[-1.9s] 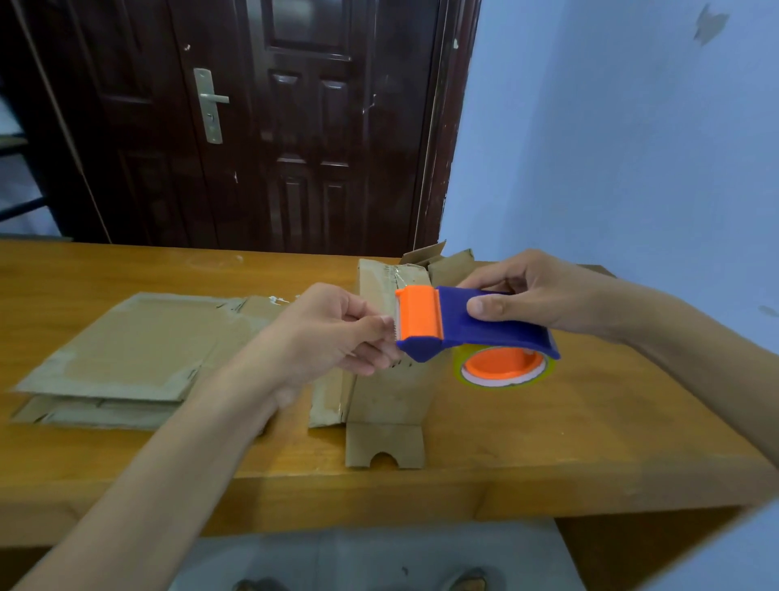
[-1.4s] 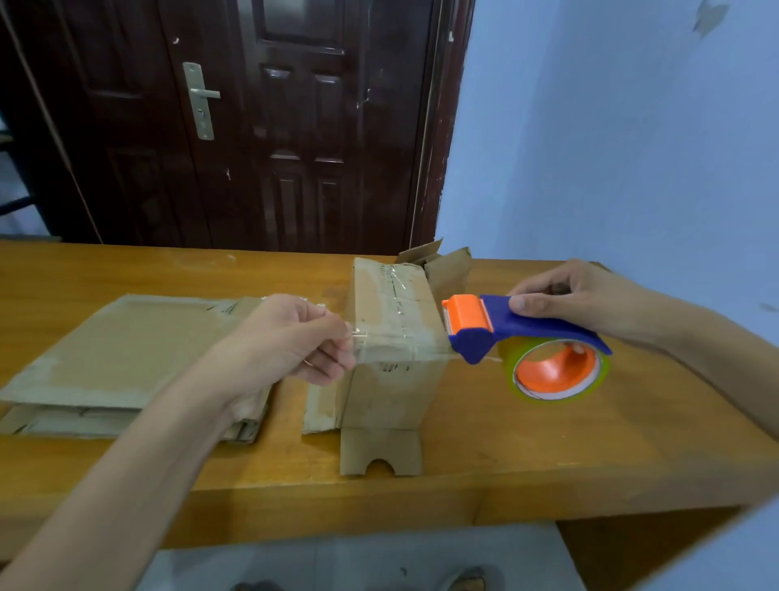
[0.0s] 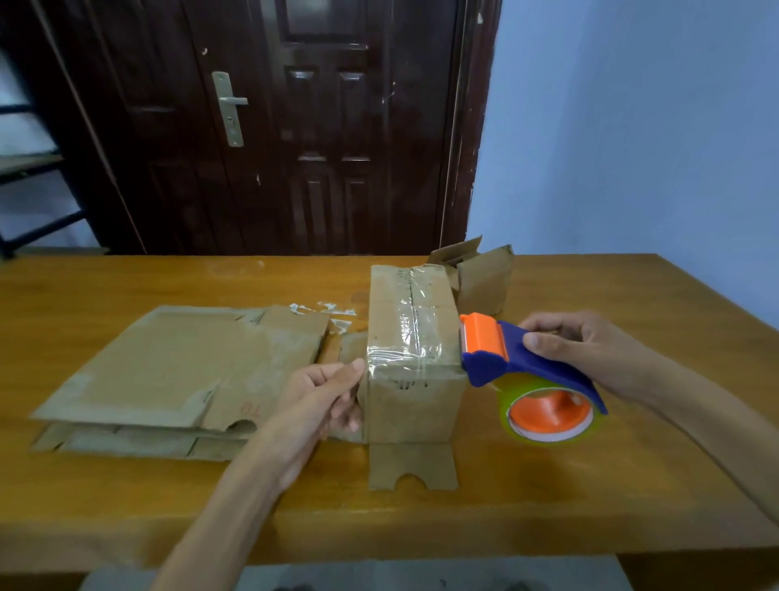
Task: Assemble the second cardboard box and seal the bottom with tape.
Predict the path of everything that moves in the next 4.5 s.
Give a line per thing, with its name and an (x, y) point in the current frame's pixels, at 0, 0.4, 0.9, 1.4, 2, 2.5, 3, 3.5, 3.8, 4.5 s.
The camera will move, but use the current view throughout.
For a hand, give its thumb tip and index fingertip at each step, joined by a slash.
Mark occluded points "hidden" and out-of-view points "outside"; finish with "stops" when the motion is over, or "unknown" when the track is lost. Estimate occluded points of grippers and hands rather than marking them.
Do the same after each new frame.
blue and orange tape dispenser: (533, 367) (531, 368) (534, 366) (539, 366) (541, 367) (546, 365) (546, 362) (546, 364) (545, 366) (575, 365)
left hand: (368, 361)/(343, 405) (392, 325)/(400, 318) (423, 375)/(436, 341) stops
right hand: (524, 332)/(510, 349) (518, 331)/(507, 348) (522, 327)/(508, 348) (529, 330)/(509, 347) (536, 334)/(511, 341) (534, 330)/(518, 339) (542, 325)/(516, 334) (540, 327)/(515, 333) (537, 331)/(515, 337) (557, 331)/(533, 334)

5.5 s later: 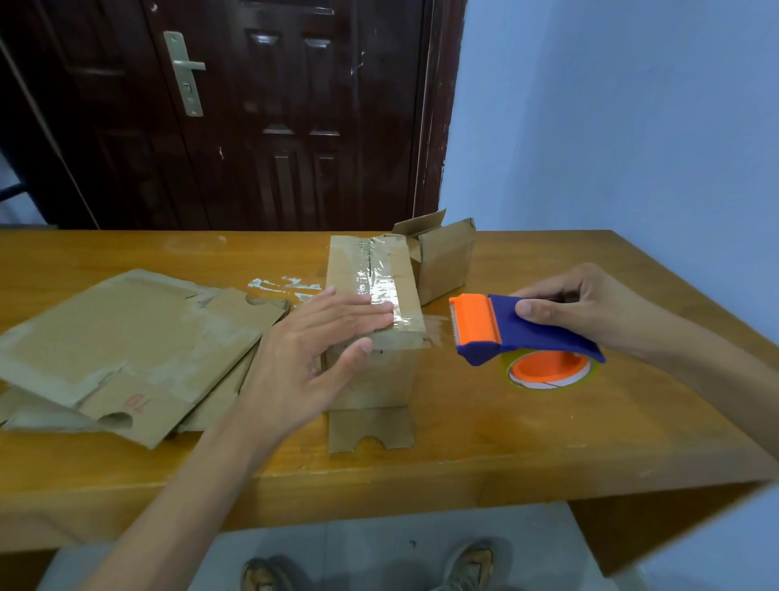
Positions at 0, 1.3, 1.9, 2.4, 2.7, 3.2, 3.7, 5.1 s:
blue and orange tape dispenser: (526, 335) (482, 327) (521, 362) (550, 378) stops
left hand: (370, 333)/(387, 312) (386, 325)/(398, 307) (365, 319)/(399, 306) (345, 307)/(386, 305) (344, 311)/(386, 307) (321, 313)/(347, 300) (327, 321)/(346, 289) (334, 336)/(344, 300)
right hand: (520, 300)/(497, 308) (454, 303)/(473, 297) (524, 364)/(527, 342) (439, 325)/(429, 293) (427, 336)/(433, 298) (432, 341)/(436, 299) (426, 347)/(432, 304) (430, 333)/(422, 306)

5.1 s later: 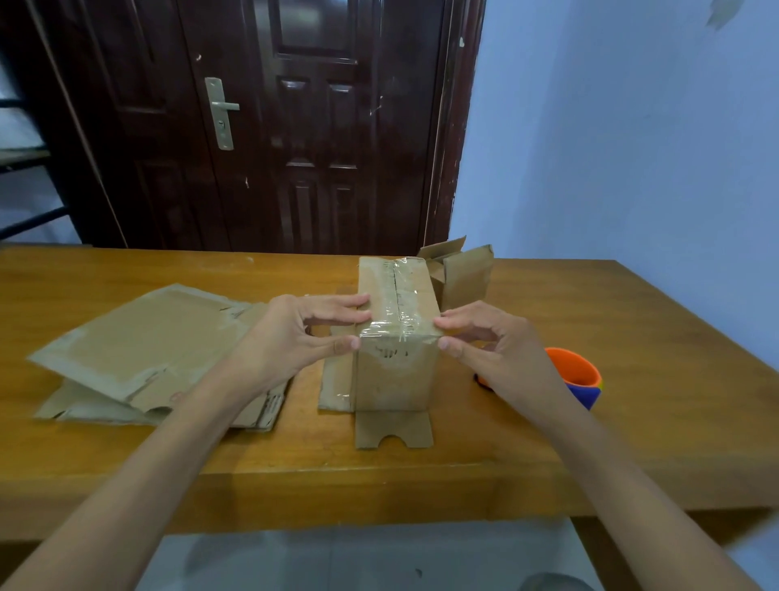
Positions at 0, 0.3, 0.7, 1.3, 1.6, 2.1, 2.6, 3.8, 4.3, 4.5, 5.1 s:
cardboard box marked 4-3: (396, 346) (396, 347) (397, 345) (397, 342) (397, 342) (397, 343) (397, 343) (397, 340) (398, 339) (387, 334) (363, 359)
left hand: (360, 342)/(368, 311) (365, 343)/(368, 316) (370, 341)/(367, 315) (371, 344)/(368, 312) (377, 317)/(373, 315) (388, 334)/(371, 315) (389, 337)/(370, 313) (382, 349)/(373, 306) (379, 339)/(369, 301) (427, 356)/(411, 298) (313, 274)/(329, 300)
right hand: (444, 343)/(437, 319) (440, 341)/(438, 322) (438, 337)/(433, 321) (448, 337)/(433, 320) (431, 320)/(428, 317) (423, 325)/(430, 313) (412, 337)/(429, 307) (429, 325)/(432, 315) (417, 327)/(431, 311) (434, 325)/(436, 309) (424, 303)/(420, 280)

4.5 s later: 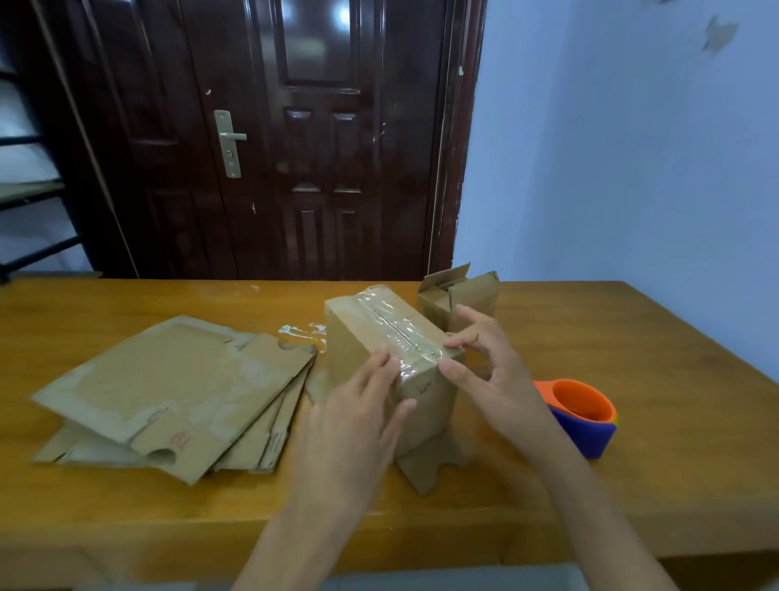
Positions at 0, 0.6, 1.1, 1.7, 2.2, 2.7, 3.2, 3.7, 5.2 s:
cardboard box marked 4-3: (392, 372) (357, 401) (358, 397) (359, 413) (358, 412) (359, 412) (360, 423) (374, 392) (377, 374)
left hand: (433, 397)/(416, 335) (316, 308)/(333, 333) (321, 331)/(336, 343) (317, 321)/(318, 364) (348, 330)/(313, 351) (338, 330)/(312, 345) (315, 322)/(306, 338) (301, 251)/(330, 320) (332, 321)/(311, 320)
right hand: (440, 360)/(442, 344) (429, 336)/(425, 311) (439, 326)/(427, 301) (435, 328)/(427, 321) (403, 330)/(427, 329) (407, 331)/(425, 332) (425, 325)/(427, 335) (475, 267)/(456, 322) (429, 332)/(459, 312)

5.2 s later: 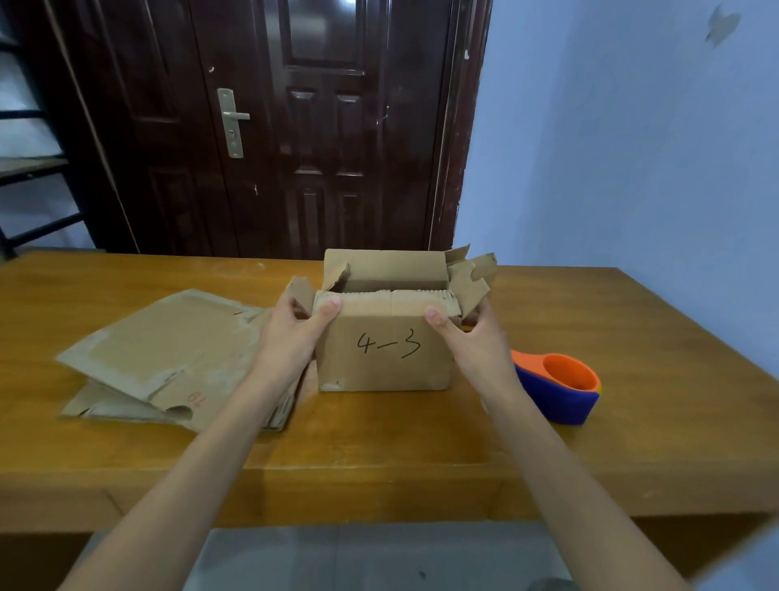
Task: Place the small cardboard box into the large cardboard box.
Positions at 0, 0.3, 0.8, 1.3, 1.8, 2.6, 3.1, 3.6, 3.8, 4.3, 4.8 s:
cardboard box marked 4-3: (386, 327) (387, 304) (390, 280) (400, 268) (394, 275) (389, 263) (389, 263) (389, 263) (403, 260) (411, 260) (410, 260)
small cardboard box: (477, 266) (477, 266) (477, 266) (483, 254) (514, 276) (463, 299) (405, 327) (410, 327) stops
left hand: (339, 292)/(319, 292) (341, 277)/(325, 285) (346, 265)/(329, 279) (347, 264)/(329, 272) (344, 265)/(340, 277) (343, 271)/(321, 267) (357, 289)/(335, 271) (388, 320)/(343, 276) (407, 344)/(351, 278) (395, 337)/(357, 280) (392, 347)/(359, 282)
right hand: (429, 305)/(458, 288) (423, 285)/(446, 274) (420, 273)/(492, 246) (449, 290)/(460, 251) (522, 273)/(522, 274) (483, 303)/(487, 297) (407, 314)/(403, 307) (433, 325)/(481, 257) (428, 333)/(464, 273) (418, 332)/(462, 272) (421, 338)/(465, 270)

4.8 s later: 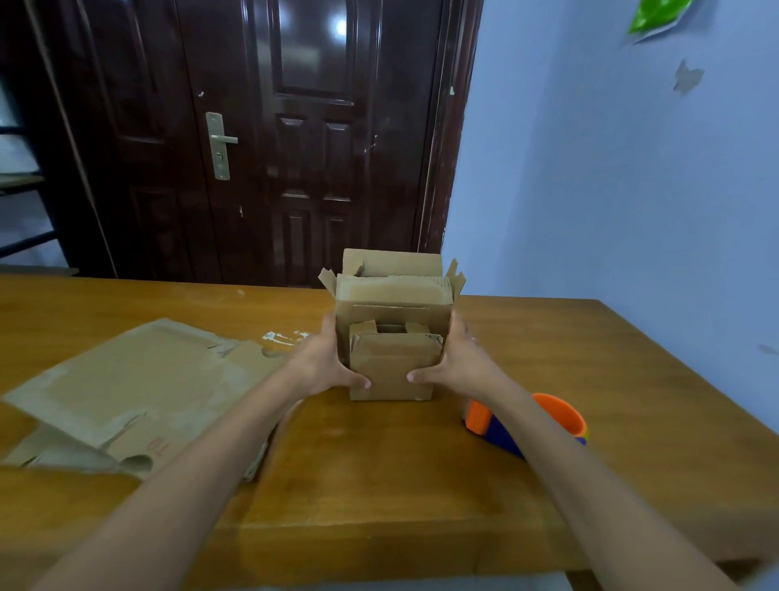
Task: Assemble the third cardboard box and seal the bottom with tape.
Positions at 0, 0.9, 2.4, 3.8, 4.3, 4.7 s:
cardboard box marked 4-3: (392, 301) (372, 291) stops
large cardboard box with pale worn edges: (144, 390) (166, 393) (184, 332) (374, 391) (371, 394) (365, 380)
left hand: (373, 386)/(341, 315) (126, 387)/(90, 369) (72, 324)/(90, 323) (316, 426)/(313, 364) (332, 447)/(307, 382) (321, 436)/(287, 363)
right hand: (404, 375)/(450, 304) (275, 435)/(304, 399) (294, 310)/(319, 298) (488, 365)/(446, 357) (480, 376)/(457, 378) (435, 396)/(435, 355)

